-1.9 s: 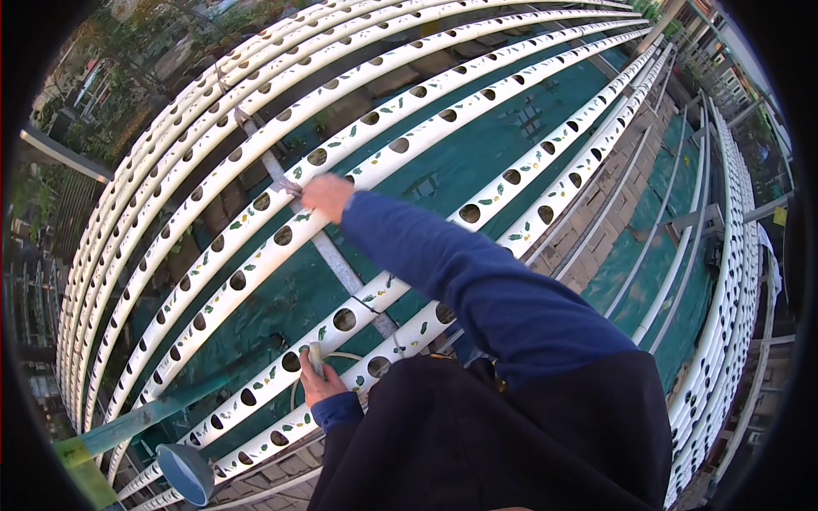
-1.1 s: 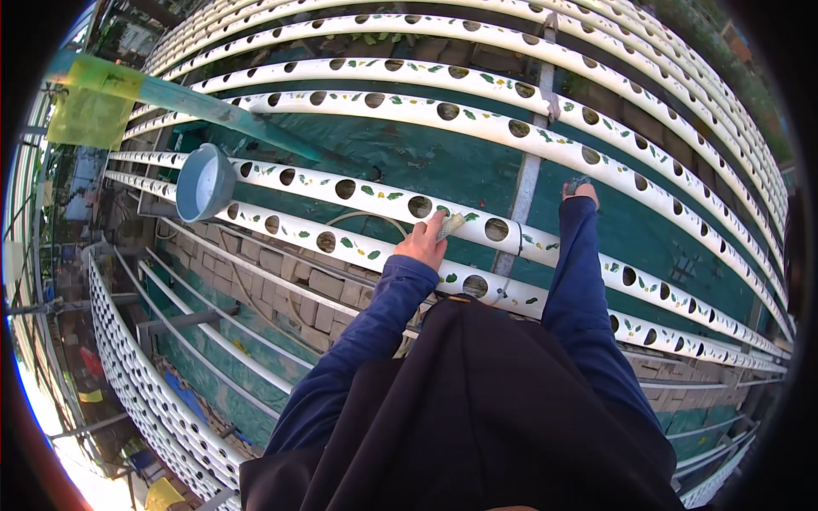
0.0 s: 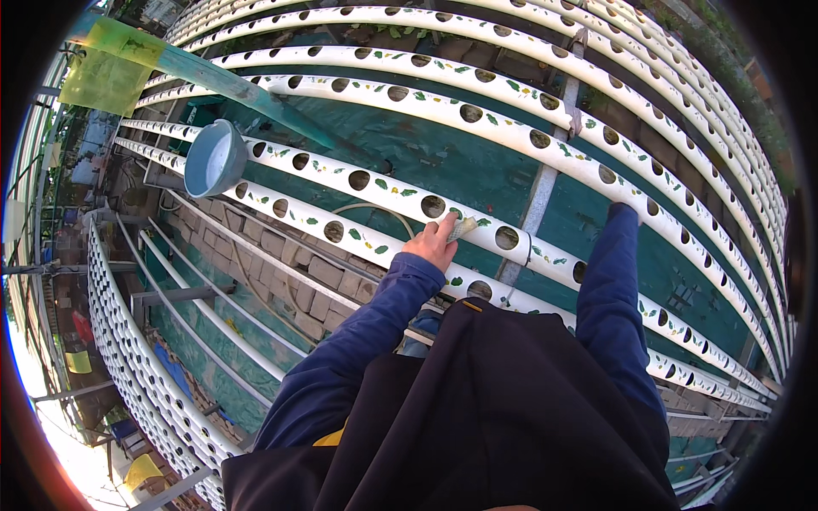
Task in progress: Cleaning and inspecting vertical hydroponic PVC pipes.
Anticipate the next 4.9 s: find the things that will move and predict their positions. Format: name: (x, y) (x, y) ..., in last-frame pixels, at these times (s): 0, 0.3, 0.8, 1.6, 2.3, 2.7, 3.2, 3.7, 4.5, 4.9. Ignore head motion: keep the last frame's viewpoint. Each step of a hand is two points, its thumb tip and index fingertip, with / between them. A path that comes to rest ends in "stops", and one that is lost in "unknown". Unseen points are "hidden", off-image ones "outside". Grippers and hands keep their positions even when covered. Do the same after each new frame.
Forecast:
blue-gray scrubbing cloth: hidden hidden (600, 150) (659, 192) (622, 217) (644, 227) (670, 240) (694, 253) (702, 300) (684, 220)
pale yellowish hose: (460, 229) (465, 227) (467, 226) (445, 227) (440, 223) (436, 227) (438, 222) (443, 235) (646, 332) (647, 322)
left hand: (453, 244)/(453, 215) (458, 243)/(458, 214) (458, 243)/(459, 214) (443, 237)/(446, 212) (439, 233)/(442, 210) (437, 234)/(439, 212) (440, 231)/(438, 210) (448, 241)/(449, 220) (636, 342)/(631, 331) (639, 332)/(637, 324)
right hand: (623, 200)/(618, 191) (591, 177)/(585, 170) (596, 159)/(597, 146) (654, 190)/(657, 189) (642, 219)/(640, 210) (675, 227)/(671, 207) (655, 210)/(649, 193) (704, 262)/(705, 248) (713, 302)/(710, 289) (685, 224)/(686, 219)

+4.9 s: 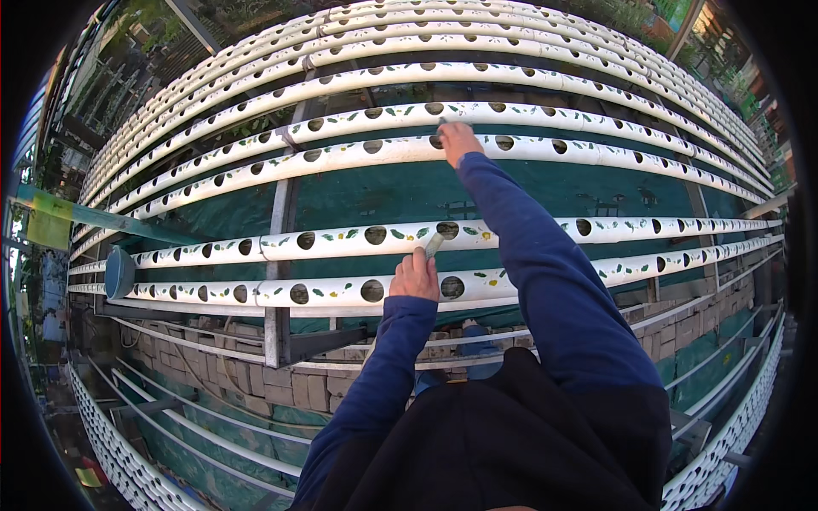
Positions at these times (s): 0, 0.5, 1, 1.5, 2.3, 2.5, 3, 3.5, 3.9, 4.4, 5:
blue-gray scrubbing cloth: (442, 129) (448, 139) (504, 135) (470, 165) (440, 156) (451, 146) (516, 128) (532, 169) (566, 160) (574, 128) (575, 158)
pale yellowish hose: (433, 245) (435, 248) (431, 250) (428, 250) (433, 249) (432, 249) (432, 248) (427, 253) (424, 256) (417, 259) (405, 261)
left hand: (429, 261)/(419, 254) (436, 263)/(424, 256) (430, 264)/(419, 257) (432, 262)/(422, 255) (433, 264)/(421, 257) (433, 264)/(422, 257) (433, 262)/(422, 256) (427, 267)/(415, 258) (424, 270)/(411, 260) (419, 272)/(407, 263) (405, 271)/(392, 264)
right hand: (445, 132)/(445, 127) (440, 128)/(448, 133) (504, 138)/(506, 135) (489, 160)/(488, 164) (455, 147)/(453, 144) (456, 157)/(458, 139) (520, 137)/(514, 126) (538, 168)/(541, 166) (555, 161)/(572, 158) (571, 126)/(578, 138) (576, 149)/(581, 158)

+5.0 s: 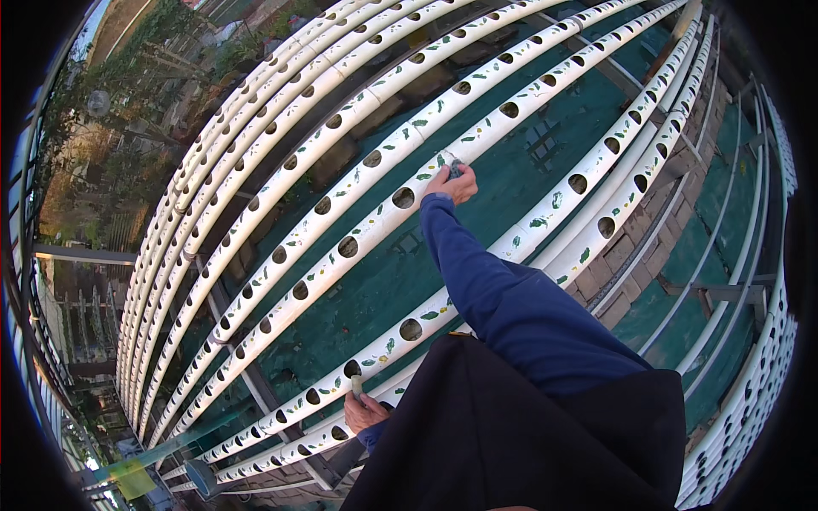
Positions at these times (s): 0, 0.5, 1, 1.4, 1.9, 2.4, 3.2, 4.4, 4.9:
blue-gray scrubbing cloth: (454, 167) (472, 163) (492, 158) (509, 155) (565, 137) (496, 109) (505, 100) (564, 66) (556, 100)
pale yellowish hose: (357, 385) (360, 387) (356, 380) (388, 408) (518, 369) (562, 210) (545, 215) (544, 217) (543, 223)
left hand: (360, 394)/(349, 393) (365, 396)/(353, 393) (361, 391)/(349, 388) (399, 417)/(385, 412) (521, 380)/(508, 372) (568, 227)/(554, 220) (553, 227)/(540, 222) (551, 228)/(537, 225) (551, 231)/(536, 228)
right hand: (448, 157)/(461, 160) (530, 132)/(503, 114) (448, 142)/(427, 140) (524, 139)/(505, 138) (569, 124)/(571, 121) (504, 100)/(496, 96) (516, 112)/(508, 110) (565, 74)/(565, 63) (568, 80)/(556, 77)

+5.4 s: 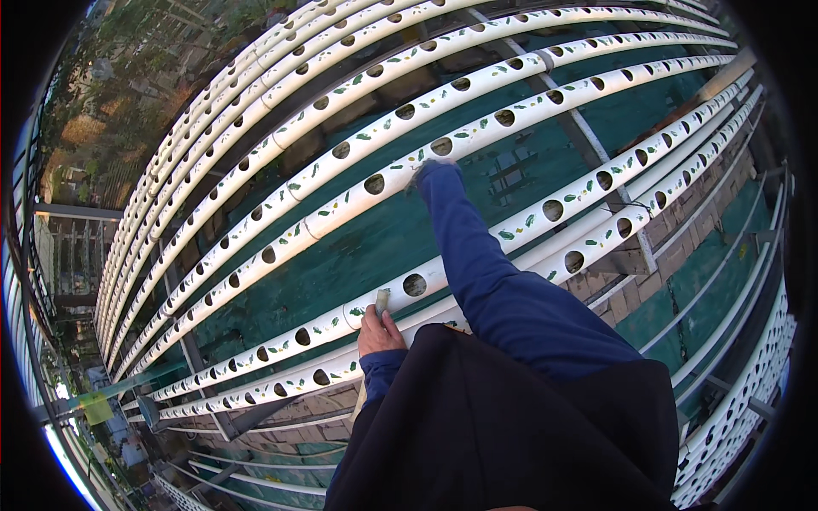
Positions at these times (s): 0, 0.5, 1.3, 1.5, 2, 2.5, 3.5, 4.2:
blue-gray scrubbing cloth: (419, 175) (531, 91) (508, 150) (522, 61) (519, 70) (495, 75) (444, 89) (400, 119)
pale yellowish hose: (382, 301) (381, 303) (382, 308) (382, 310) (385, 317) (384, 320) (387, 307) (393, 307)
left hand: (386, 312)/(373, 306) (384, 314)/(372, 308) (385, 318)/(372, 313) (384, 321)/(371, 316) (389, 328)/(376, 321) (388, 330)/(373, 322) (390, 319)/(377, 312) (396, 319)/(381, 311)
right hand: (472, 152)/(470, 149) (531, 98)/(532, 89) (532, 111)/(533, 111) (511, 66)/(522, 57) (481, 67)/(484, 67) (542, 68)/(530, 69) (412, 113)/(424, 91) (363, 134)/(360, 133)

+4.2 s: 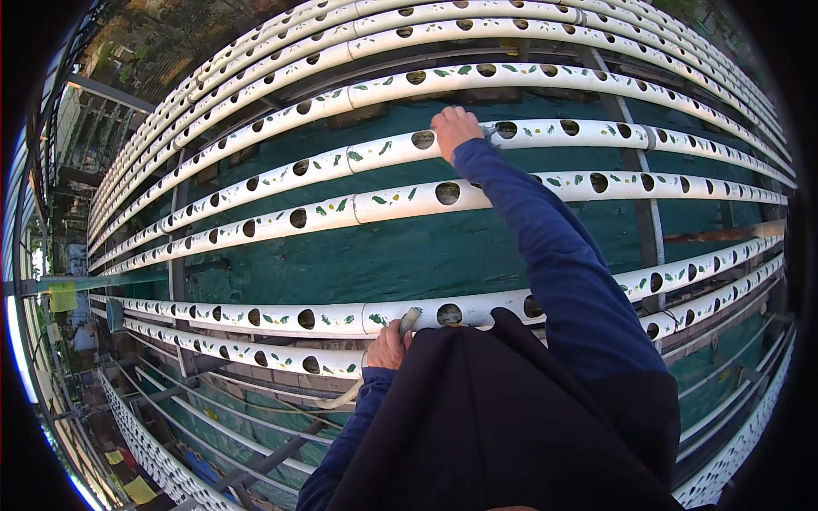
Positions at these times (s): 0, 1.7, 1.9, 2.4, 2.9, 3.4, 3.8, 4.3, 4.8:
blue-gray scrubbing cloth: (487, 132) (371, 138) (360, 140) (340, 144) (341, 133) (331, 138) (322, 142) (365, 140) (356, 183)
pale yellowish hose: (409, 321) (322, 316) (339, 306) (325, 318) (327, 317) (330, 316) (326, 315) (295, 325) (205, 317)
left hand: (407, 334)/(396, 321) (333, 329)/(321, 319) (340, 320)/(329, 310) (328, 330)/(317, 322) unknown
right hand: (442, 130)/(439, 127) (375, 146)/(361, 132) (434, 85)/(447, 87) (380, 167)/(357, 172) (365, 157)/(342, 150) (350, 136)/(352, 133) (348, 166)/(320, 169) (355, 106)/(349, 119) (351, 170)/(359, 155)

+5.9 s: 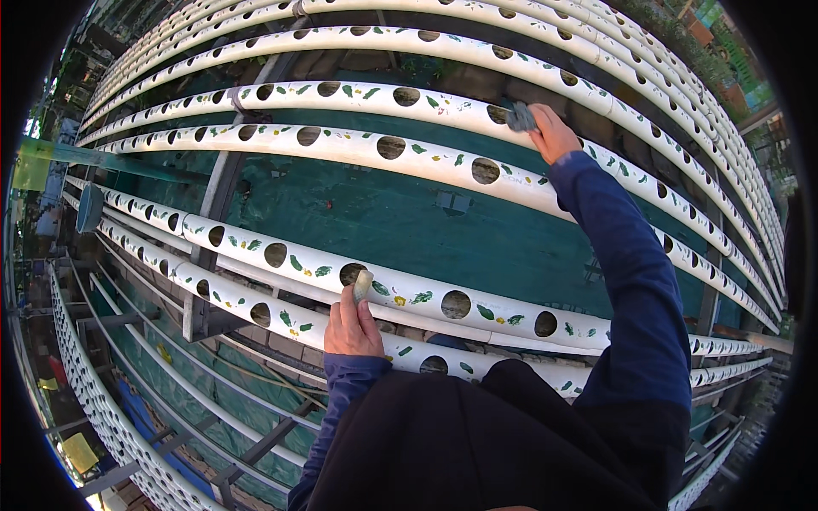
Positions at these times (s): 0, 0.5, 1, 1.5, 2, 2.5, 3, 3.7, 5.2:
blue-gray scrubbing cloth: (520, 118) (418, 102) (420, 80) (484, 93) (480, 105) (454, 118) (375, 91) (369, 89) (317, 91)
pale yellowish hose: (362, 285) (366, 284) (370, 288) (373, 283) (317, 286) (226, 237) (225, 255) (233, 268) (239, 260)
left hand: (362, 302)/(349, 285) (364, 303)/(354, 284) (369, 307)/(357, 288) (371, 302)/(361, 286) (320, 305)/(307, 288) (224, 249)/(217, 238) (225, 270)/(217, 254) (229, 280)/(225, 263) (240, 276)/(230, 256)
right hand: (530, 132)/(528, 113) (441, 116)/(405, 119) (424, 79)/(431, 85) (485, 92)/(488, 97) (490, 105)/(487, 90) (463, 119)/(469, 99) (373, 67)/(388, 64) (383, 104)/(352, 104) (331, 108)/(317, 107)

